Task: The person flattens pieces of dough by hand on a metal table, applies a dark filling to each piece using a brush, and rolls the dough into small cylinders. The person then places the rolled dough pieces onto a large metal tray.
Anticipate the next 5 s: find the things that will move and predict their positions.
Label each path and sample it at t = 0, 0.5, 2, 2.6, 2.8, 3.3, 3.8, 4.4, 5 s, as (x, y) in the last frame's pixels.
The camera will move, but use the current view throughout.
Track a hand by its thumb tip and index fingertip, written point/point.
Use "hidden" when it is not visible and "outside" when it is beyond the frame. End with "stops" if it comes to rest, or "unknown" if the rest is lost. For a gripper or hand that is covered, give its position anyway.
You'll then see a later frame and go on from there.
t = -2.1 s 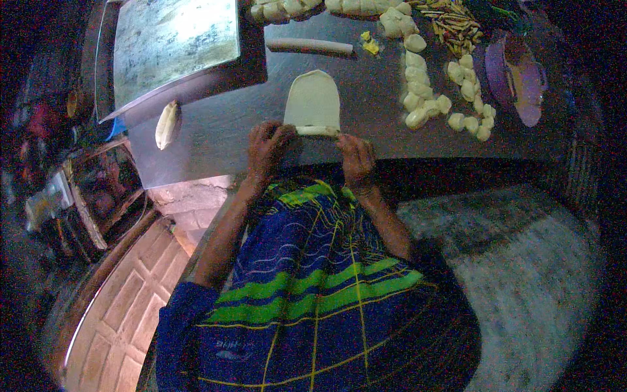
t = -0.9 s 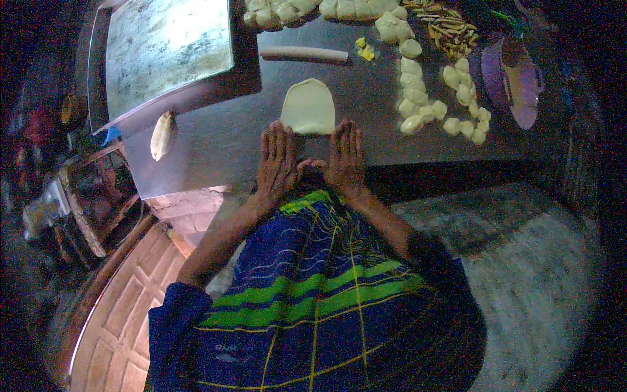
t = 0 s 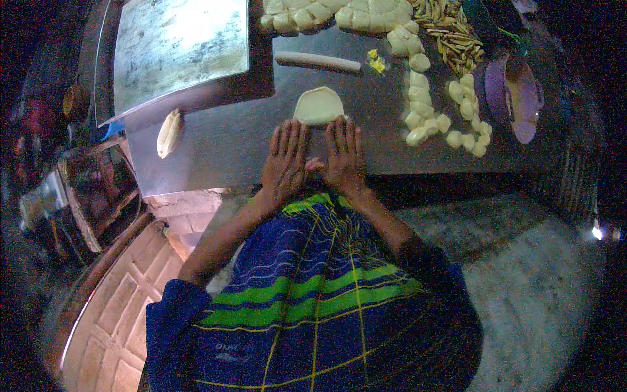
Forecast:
filled dough roll: (319, 107) (315, 96) (186, 140) (187, 139) (188, 139) (189, 140) (184, 144) stops
left hand: (317, 159)/(302, 125) (314, 128)/(293, 94) (185, 160)/(181, 151) (190, 157)/(178, 152) (192, 158)/(179, 153) (192, 158)/(180, 152) (187, 166)/(180, 156) (181, 157)/(172, 152) (173, 156)/(170, 153)
right hand: (309, 161)/(332, 121) (312, 135)/(336, 95) (202, 125)/(199, 121) (209, 118)/(197, 112) (213, 120)/(198, 115) (211, 123)/(197, 120) (202, 129)/(191, 126) (208, 116)/(188, 103) (200, 121)/(191, 110)

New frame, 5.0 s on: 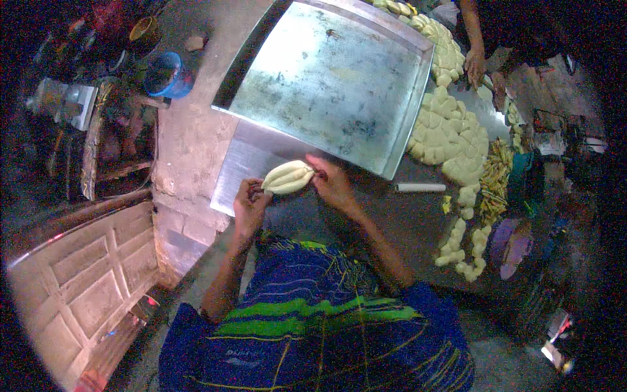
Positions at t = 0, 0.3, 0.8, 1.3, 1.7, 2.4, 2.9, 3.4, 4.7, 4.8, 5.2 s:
filled dough roll: (290, 184) (287, 186) (274, 121) (274, 102) (272, 101) (267, 112) stops
pair of dough rolls: (287, 173) (284, 175) (273, 112) (274, 93) (272, 95) (269, 104) stops
piece of dough: (443, 261) (443, 261) (443, 261) hidden hidden (448, 256) (443, 280) (398, 246) (321, 238) (315, 243) (341, 252)
left hand: (266, 189)/(262, 182) (269, 183)/(266, 179) (243, 109)/(242, 108) (246, 89)/(249, 84) (258, 93)/(255, 93) (273, 160)/(276, 153) (387, 251)/(384, 243) (396, 243)/(397, 230) (319, 231)/(321, 216) (317, 237)/(319, 222) (335, 236)/(341, 229)
right hand: (308, 176)/(304, 161) (299, 174)/(303, 165) (302, 119)/(304, 110) (295, 102)/(300, 92) (289, 106)/(293, 103) (438, 246)/(445, 247) (439, 283)/(442, 275) (410, 251)/(414, 235) unknown

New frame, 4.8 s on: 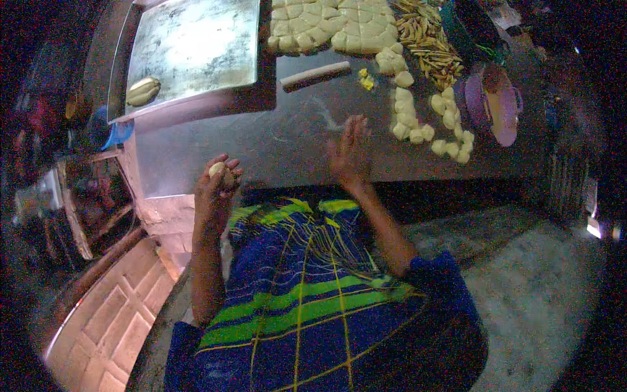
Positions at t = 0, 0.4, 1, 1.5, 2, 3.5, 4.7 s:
piece of dough: (218, 171) (243, 164) (271, 148) (272, 146) (330, 137) (329, 127) (334, 120)
white rolling pin: (315, 75) (315, 75) (315, 75) (315, 75) (315, 75) (315, 75) (317, 135)
left hand: (222, 166)/(227, 154) (229, 154)/(247, 150) (261, 159)/(261, 149) (262, 153)/(261, 141) (320, 133)/(316, 116) (319, 160)/(312, 128) (308, 111)/(287, 86)

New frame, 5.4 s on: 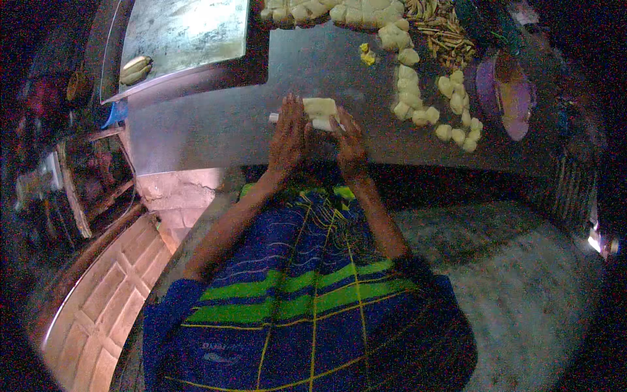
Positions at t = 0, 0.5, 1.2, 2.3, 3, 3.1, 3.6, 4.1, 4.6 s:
white rolling pin: (308, 122) (307, 133) (318, 93) (323, 90) (320, 50) (322, 54) (313, 129) (318, 157) (338, 77)
left hand: (307, 126)/(295, 100) (294, 129)/(281, 104) (312, 55)/(295, 26) (314, 77)/(292, 50) (333, 16)/outside (332, 20)/outside (322, 107)/(303, 76) (317, 159)/(308, 130) (347, 69)/(337, 36)
right hand: (340, 135)/(331, 118) (336, 143)/(336, 121) (329, 63)/(345, 33) (329, 93)/(341, 66) (336, 61)/(336, 49) (335, 65)/(334, 54) (344, 135)/(333, 124) (342, 157)/(335, 146) (352, 95)/(350, 76)

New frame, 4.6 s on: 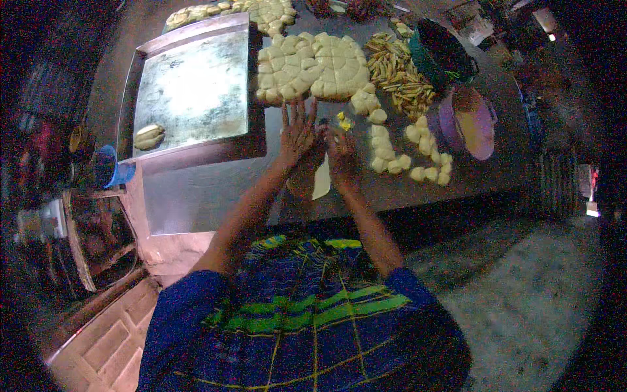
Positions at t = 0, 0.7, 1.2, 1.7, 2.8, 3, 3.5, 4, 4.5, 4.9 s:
white rolling pin: (318, 132) (400, 124) (407, 119) stops
green-handled brush: (453, 74) (453, 74) (453, 74) (411, 64) (441, 68) (439, 63) (438, 64) (440, 64) (378, 126) (342, 172)
left hand: (325, 126)/(314, 99) (282, 161)/(273, 142) (243, 183)/(229, 173) (242, 189)/(227, 182) (245, 184)/(236, 179) (240, 187)/(231, 181) (239, 186)/(230, 183) (240, 186)/(233, 182) (254, 178)/(244, 170) (270, 165)/(261, 157)
right hand: (333, 148)/(329, 131) (395, 149)/(404, 137) (432, 95)/(439, 86) (429, 64)/(427, 59) (445, 70)/(443, 69) (440, 68)/(438, 68) (437, 69)/(434, 71) (438, 69)/(428, 65) (384, 144)/(379, 142) (358, 180)/(350, 168)

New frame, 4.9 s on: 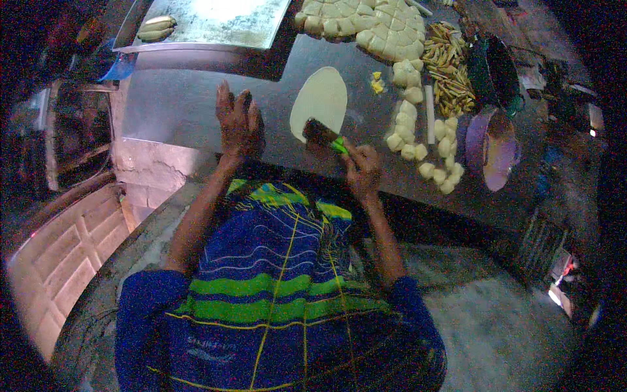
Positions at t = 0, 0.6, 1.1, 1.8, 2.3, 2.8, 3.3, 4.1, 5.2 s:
green-handled brush: (332, 141) (350, 147) (339, 150) (535, 114) (517, 96) (523, 92) stops
banana slice: hidden hidden hidden hidden hidden hidden (461, 91) (373, 118) (303, 131)
left hand: (253, 105)/(246, 92) (257, 104)/(250, 90) (252, 105)/(244, 93) (229, 112)/(221, 100) (213, 117)/(204, 108) (216, 117)/(206, 107) (215, 117)/(206, 107) (235, 112)/(229, 100) (271, 150)/(285, 138)
right hand: (346, 156)/(343, 140) (377, 170)/(369, 150) (361, 159)/(355, 161) (535, 134)/(535, 125) (512, 81)/(519, 78) (456, 94)/(456, 86) (464, 95)/(466, 90) (388, 124)/(386, 115) (313, 158)/(309, 148)

